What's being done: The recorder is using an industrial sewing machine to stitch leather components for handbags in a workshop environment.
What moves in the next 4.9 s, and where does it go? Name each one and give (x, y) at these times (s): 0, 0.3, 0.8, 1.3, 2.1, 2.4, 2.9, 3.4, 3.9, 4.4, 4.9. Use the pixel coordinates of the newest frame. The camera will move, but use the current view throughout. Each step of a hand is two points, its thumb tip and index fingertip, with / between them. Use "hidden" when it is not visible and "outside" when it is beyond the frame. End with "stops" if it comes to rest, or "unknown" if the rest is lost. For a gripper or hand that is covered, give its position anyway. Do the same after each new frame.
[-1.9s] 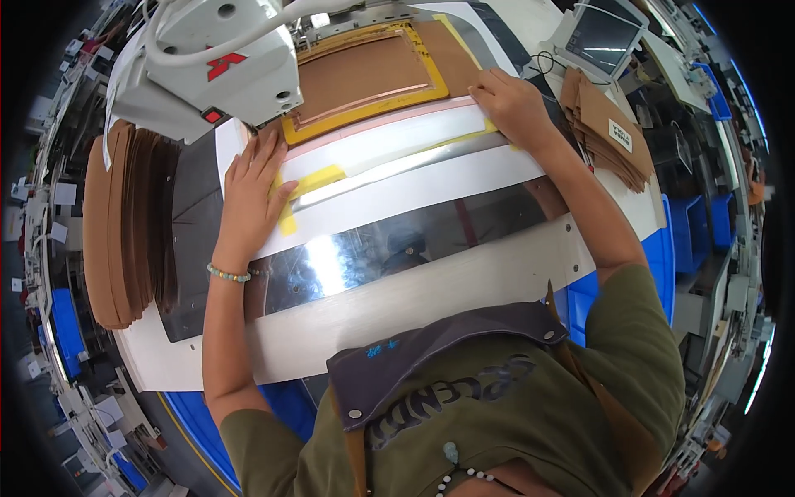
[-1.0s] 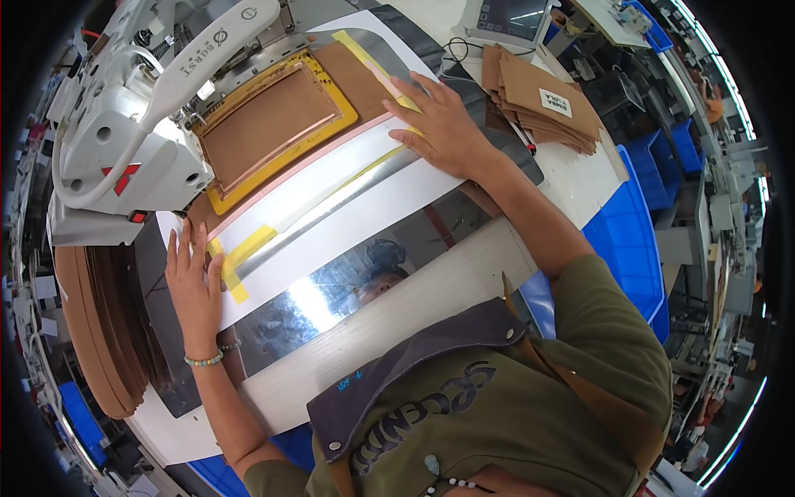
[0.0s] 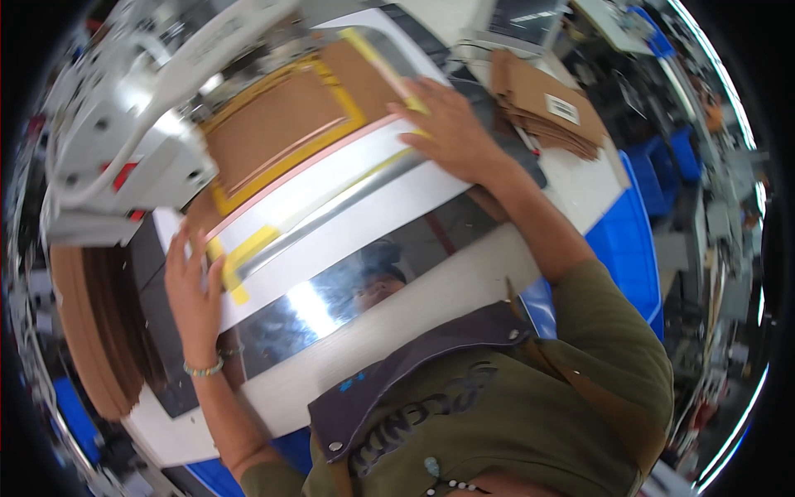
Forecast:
large brown fabric panel: (286, 127) (287, 127) (287, 127) (287, 127) (287, 127) (287, 127) (287, 127) (287, 127) (294, 147) (305, 170) (306, 170)
brown pocket piece with white label: (556, 106) (556, 106) (537, 63) (261, 133) (276, 128) (277, 127) (271, 127) (272, 122) (280, 149) (288, 178) (301, 174)
left hand: (214, 260)/(199, 231) (203, 261)/(195, 230) (190, 262)/(184, 237) (194, 200)/(191, 187) (216, 174)/(221, 149) (214, 172)/(217, 144) (203, 182)/(205, 157) (198, 184)/(198, 165) (168, 202)/(170, 191) (187, 232)/(190, 216) (250, 236)/(253, 203)
right hand: (403, 139)/(396, 106) (495, 67)/(493, 50) (543, 56)/(543, 56) (277, 120)/(268, 121) (268, 169)/(237, 180) (267, 171)/(235, 187) (262, 163)/(233, 181) (255, 162)/(232, 175) (252, 166)/(231, 168) (264, 192)/(239, 192) (355, 143)/(335, 129)

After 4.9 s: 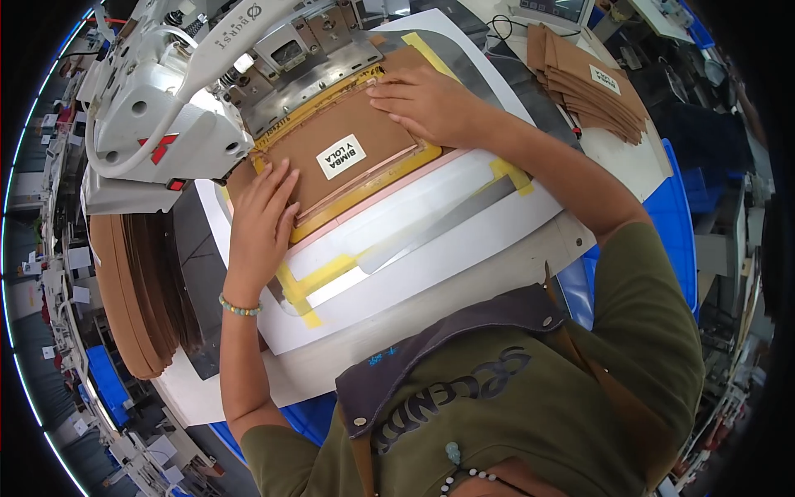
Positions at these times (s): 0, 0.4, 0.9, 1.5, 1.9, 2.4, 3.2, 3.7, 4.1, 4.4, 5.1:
large brown fabric panel: (344, 143) (339, 145) (329, 150) (314, 168) (292, 184) (268, 207) (254, 212) (246, 204) (242, 194) (240, 179) (249, 155)
brown pocket piece with white label: (340, 147) (337, 149) (331, 151) (315, 164) (290, 183) (261, 206) (246, 214) (240, 207) (237, 197) (235, 185) (247, 168)
left hand: (290, 205)/(293, 174) (310, 200)/(313, 162) (334, 192)/(333, 153) (348, 184)/(339, 148) (333, 188)/(320, 154) (304, 190)/(294, 161) (294, 250)/(288, 207) (285, 251)/(286, 210) (286, 237)/(287, 197) (275, 216)/(278, 178) (235, 205)/(233, 186)
right hand: (393, 117)/(373, 104) (391, 118)/(375, 101) (394, 119)/(376, 102) (367, 135)/(354, 121) (344, 151)/(326, 135) (327, 167)/(307, 152) (325, 217)/(302, 205) (324, 215)/(302, 200) (320, 194)/(299, 176) (319, 157)/(307, 141) (368, 127)/(361, 128)

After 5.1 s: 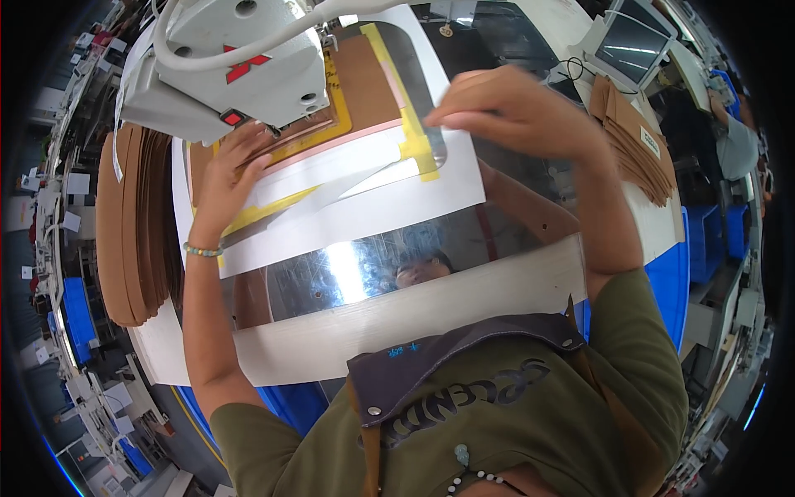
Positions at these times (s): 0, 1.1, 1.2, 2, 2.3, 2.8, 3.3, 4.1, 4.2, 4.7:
large brown fabric panel: (304, 114) (335, 102) (352, 95) (384, 81) (339, 91) (208, 330) (266, 413) (247, 414) stops
brown pocket piece with white label: (296, 127) (336, 95) (336, 95) (336, 95) (335, 82) (207, 346) (268, 422) (259, 424) (259, 424) hidden
translucent plastic sheet: (342, 164) (342, 164) (342, 164) (438, 153) (427, 156) (417, 151) (420, 151) (429, 131) (407, 76) (383, 85)
left hand: (268, 163)/(269, 144) (226, 135)/(225, 132) (234, 127)/(230, 129) (301, 110)/(280, 92) (259, 112)/(246, 105) (181, 388)/(172, 386) (275, 454)/(274, 459) (204, 423)/(194, 417) (176, 405)/(165, 391) (331, 190)/(322, 150)
right hand: (453, 123)/(438, 121) (716, 122)/(673, 86) (718, 120)/(675, 81) (426, 188)/(425, 167) (432, 170)/(431, 157) (443, 143)/(437, 136) (443, 142)/(438, 134) (432, 115)/(423, 110) (428, 71)/(418, 71) (375, 106)/(378, 98)

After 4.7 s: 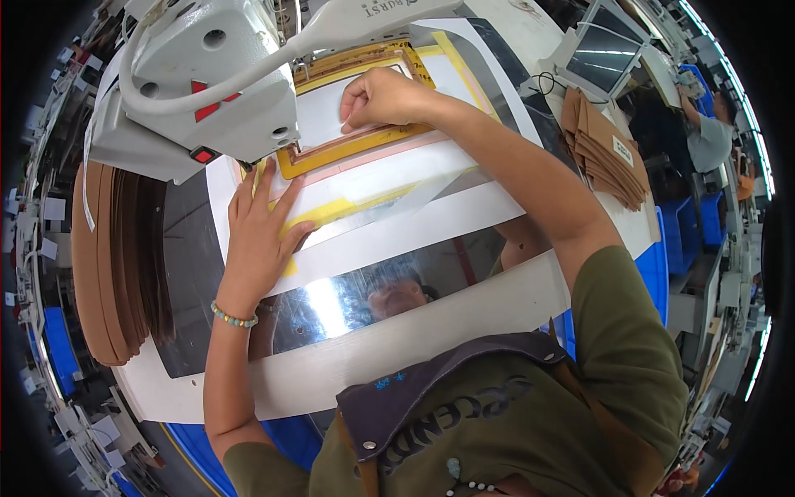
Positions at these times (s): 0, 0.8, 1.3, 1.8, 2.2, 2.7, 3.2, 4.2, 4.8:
large brown fabric panel: hidden hidden hidden hidden hidden (94, 259) (92, 261) (201, 230) (218, 209)
left hand: (306, 222)/(295, 180) (305, 205)/(289, 167) (307, 205)/(289, 169) (308, 202)/(290, 167) (312, 200)/(292, 167) (325, 198)/(289, 160) (103, 238)/(100, 234) (224, 273)/(225, 245) (179, 310)/(176, 291)
right hand: (347, 132)/(349, 123) (410, 107)/(409, 101) (418, 110)/(411, 105) (424, 107)/(410, 108) (407, 80)/(412, 80) (322, 133)/(299, 130) (443, 72)/(432, 72) (338, 197)/(322, 194) (328, 190)/(327, 189)

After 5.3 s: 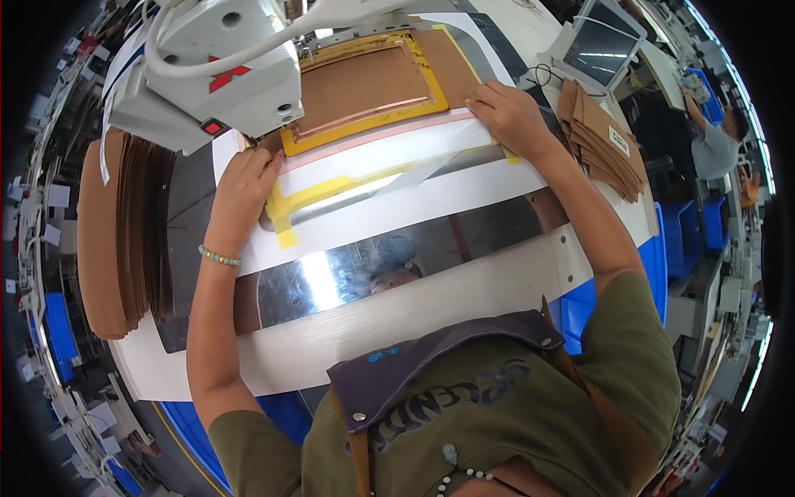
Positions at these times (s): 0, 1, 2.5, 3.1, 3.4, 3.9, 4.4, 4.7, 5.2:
brown pocket piece with white label: (612, 137) (612, 137) (446, 48) (348, 95) (358, 94) (352, 95) (359, 95) (346, 96) (344, 100)
left hand: (267, 181)/(281, 155) (263, 191)/(265, 161) (216, 155)/(222, 144) (282, 129)/(289, 110) (287, 127)/(302, 101) (253, 133)/(252, 118) (285, 126)/(294, 103) (266, 128)/(270, 108) (285, 120)/(295, 99)
right hand: (479, 113)/(476, 108) (473, 133)/(472, 109) (465, 48)/(456, 41) (343, 99)/(337, 97) (327, 129)/(308, 135) (325, 136)/(301, 139) (326, 129)/(303, 140) (328, 115)/(323, 106) (331, 98)/(334, 95)

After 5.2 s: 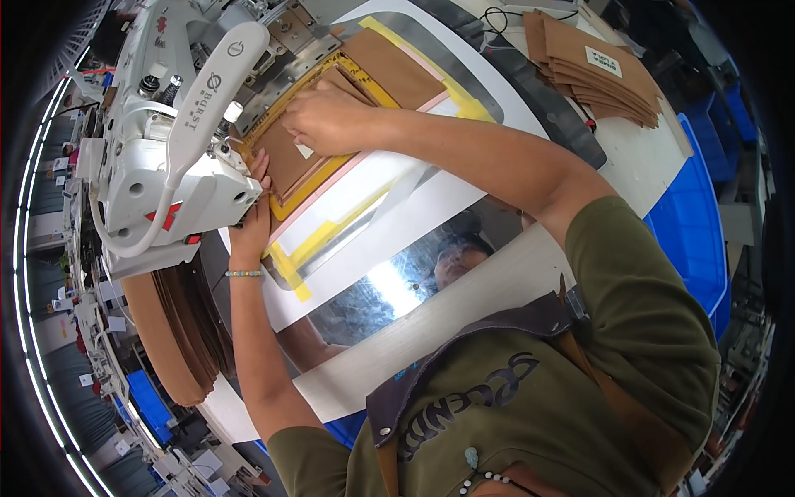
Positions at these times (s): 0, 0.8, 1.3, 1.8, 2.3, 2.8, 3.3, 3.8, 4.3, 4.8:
large brown fabric panel: (329, 127) (329, 127) (329, 127) (329, 127) (329, 127) (329, 127) (326, 128) (344, 151) (357, 170) (354, 173)
brown pocket piece with white label: (308, 139) (320, 128) (320, 129) (315, 127) (316, 128) (316, 127) (313, 129) (332, 157) (347, 175) (350, 174)
left hand: (266, 180)/(267, 157) (268, 180)/(267, 156) (270, 180)/(268, 155) (253, 189)/(249, 170) (262, 175)/(264, 152) (257, 183)/(261, 155) (249, 195)/(247, 181) (246, 225)/(244, 217) (263, 243)/(263, 223) (322, 231)/(325, 199)
right hand: (299, 141)/(301, 136) (303, 179)/(285, 198) (301, 182)/(288, 197) (306, 179)/(290, 191) (307, 181)/(289, 192) (303, 178)/(287, 187) (292, 154)/(274, 160) (302, 170)/(282, 179) (326, 175)/(304, 184) (403, 142)/(381, 125)

